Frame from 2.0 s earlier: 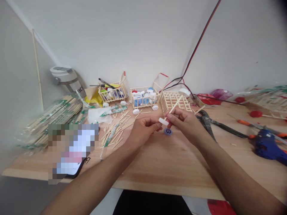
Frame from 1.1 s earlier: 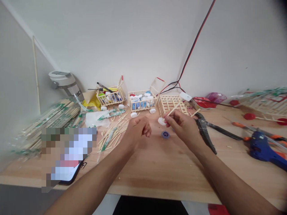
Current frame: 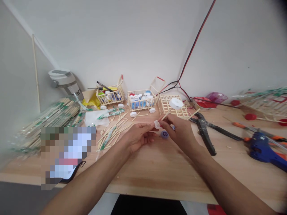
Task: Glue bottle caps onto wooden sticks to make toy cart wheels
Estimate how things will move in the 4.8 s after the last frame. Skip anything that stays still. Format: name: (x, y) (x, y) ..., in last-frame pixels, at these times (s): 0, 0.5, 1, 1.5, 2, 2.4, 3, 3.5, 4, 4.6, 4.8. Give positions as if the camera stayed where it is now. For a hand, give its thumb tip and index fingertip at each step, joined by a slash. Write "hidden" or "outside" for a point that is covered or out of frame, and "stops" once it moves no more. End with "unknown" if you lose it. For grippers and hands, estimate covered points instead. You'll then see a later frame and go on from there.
wooden stick axle with two white bottle caps: (166, 115) (165, 116) (162, 117) (158, 121) (152, 124) (152, 124) (162, 118) (160, 119) stops
left hand: (157, 124)/(158, 126) (156, 124)/(160, 128) (159, 127)/(159, 125) (144, 127)/(150, 116) (151, 130)/(157, 125) (154, 126)/(155, 127) (155, 122)/(155, 125) (157, 127)/(156, 125) stops
right hand: (161, 121)/(163, 126) (160, 123)/(163, 127) (158, 125)/(162, 129) (155, 127)/(157, 131) (153, 128)/(153, 132) (151, 128)/(153, 131) (157, 123)/(159, 127) (156, 125)/(159, 129) stops

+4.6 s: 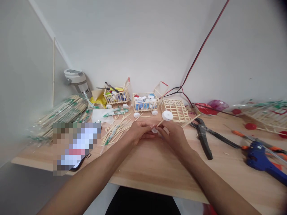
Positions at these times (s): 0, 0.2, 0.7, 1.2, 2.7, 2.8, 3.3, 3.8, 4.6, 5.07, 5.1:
wooden stick axle with two white bottle caps: (161, 123) (161, 122) (162, 123) (162, 123) (162, 122) (163, 121) (160, 122) (158, 125) (150, 116) (148, 113) (148, 113)
left hand: (158, 125)/(157, 127) (159, 126)/(158, 127) (159, 126)/(157, 128) (159, 127)/(158, 127) (158, 130)/(158, 124) (157, 133)/(158, 122) (155, 133)/(160, 129) (157, 135)/(157, 134) (150, 127)/(151, 124) (149, 125)/(148, 122) (149, 125)/(148, 121)
right hand: (157, 127)/(158, 130) (157, 127)/(159, 130) (157, 127)/(158, 129) (158, 127)/(159, 131) (159, 125)/(161, 129) (160, 125)/(162, 128) (157, 127)/(160, 130) (156, 129)/(158, 133) (162, 124)/(162, 125) (166, 122)/(166, 125) (166, 122)/(166, 125)

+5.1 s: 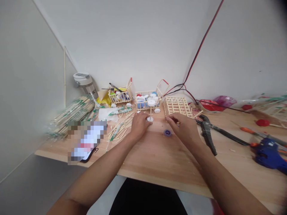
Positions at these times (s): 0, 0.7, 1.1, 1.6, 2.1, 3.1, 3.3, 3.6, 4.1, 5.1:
wooden stick axle with two white bottle caps: (151, 111) (162, 121) (158, 131) (154, 128) (157, 121) (157, 124) (163, 123) (161, 120) (157, 122) (159, 121)
left hand: (151, 122)/(150, 119) (155, 124)/(154, 116) (153, 122)/(152, 123) (151, 116)/(153, 114) (151, 115)/(153, 103) (154, 117)/(154, 122) (157, 120)/(155, 127) (152, 119)/(153, 128) (150, 127)/(157, 126) (159, 128)/(157, 126)
right hand: (167, 119)/(168, 121) (174, 114)/(173, 117) (171, 117)/(170, 120) (156, 130)/(155, 136) (158, 124)/(160, 128) (158, 126)/(156, 121) (159, 125)/(159, 126) (159, 125)/(159, 128) (157, 128)/(157, 131) (157, 126)/(158, 128)

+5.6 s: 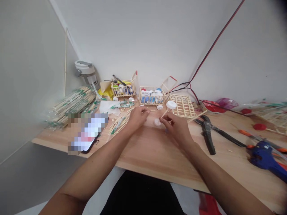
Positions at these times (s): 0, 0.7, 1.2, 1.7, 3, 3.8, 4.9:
wooden stick axle with two white bottle caps: (164, 113) (153, 108) (152, 108) (154, 109) (150, 116) (146, 128) (154, 113)
left hand: (150, 112)/(151, 114) (139, 104)/(142, 102) (139, 105)/(142, 102) (139, 105)/(143, 103) (135, 102)/(137, 98) stops
right hand: (161, 119)/(162, 122) (152, 114)/(152, 116) (151, 115)/(152, 115) (154, 115)/(153, 114) (157, 116)/(156, 120) (151, 140)/(147, 127) (159, 118)/(154, 113)

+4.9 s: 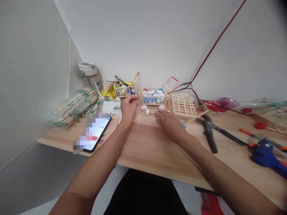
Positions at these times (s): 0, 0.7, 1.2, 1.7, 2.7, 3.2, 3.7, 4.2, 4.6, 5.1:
wooden stick with one blue bottle cap: (196, 118) (196, 118) (195, 117) (195, 117) (193, 115) (193, 114) (194, 121) (197, 117) (185, 117) (182, 117)
left hand: (136, 102)/(140, 98) (158, 112)/(163, 111) (161, 117)/(166, 116) (163, 119)/(168, 118) (176, 128)/(178, 120) (176, 126)/(176, 119) (173, 126)/(173, 118) (171, 113)/(173, 114) (173, 120)/(176, 124) (173, 123)/(176, 125)
right hand: (161, 118)/(156, 113) (195, 130)/(194, 129) (183, 127)/(185, 127) unknown

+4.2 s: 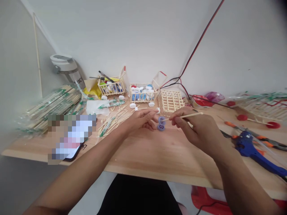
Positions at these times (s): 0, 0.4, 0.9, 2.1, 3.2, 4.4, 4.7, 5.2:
wooden stick with one blue bottle cap: (182, 117) (172, 117) (169, 117) (161, 114) (163, 114) (157, 114) stops
left hand: (158, 113)/(161, 112) (160, 120)/(164, 123) (160, 123)/(164, 124) (156, 118)/(159, 124) (157, 119)/(159, 123) (151, 128)/(152, 126) (150, 128)/(150, 126) (150, 128)/(148, 126)
right hand: (176, 117)/(172, 123) (166, 118)/(162, 122) (164, 117)/(161, 124) (159, 114)/(157, 119) (161, 114)/(158, 118) (154, 116)/(153, 122) (153, 119)/(153, 124) (151, 121)/(153, 125)

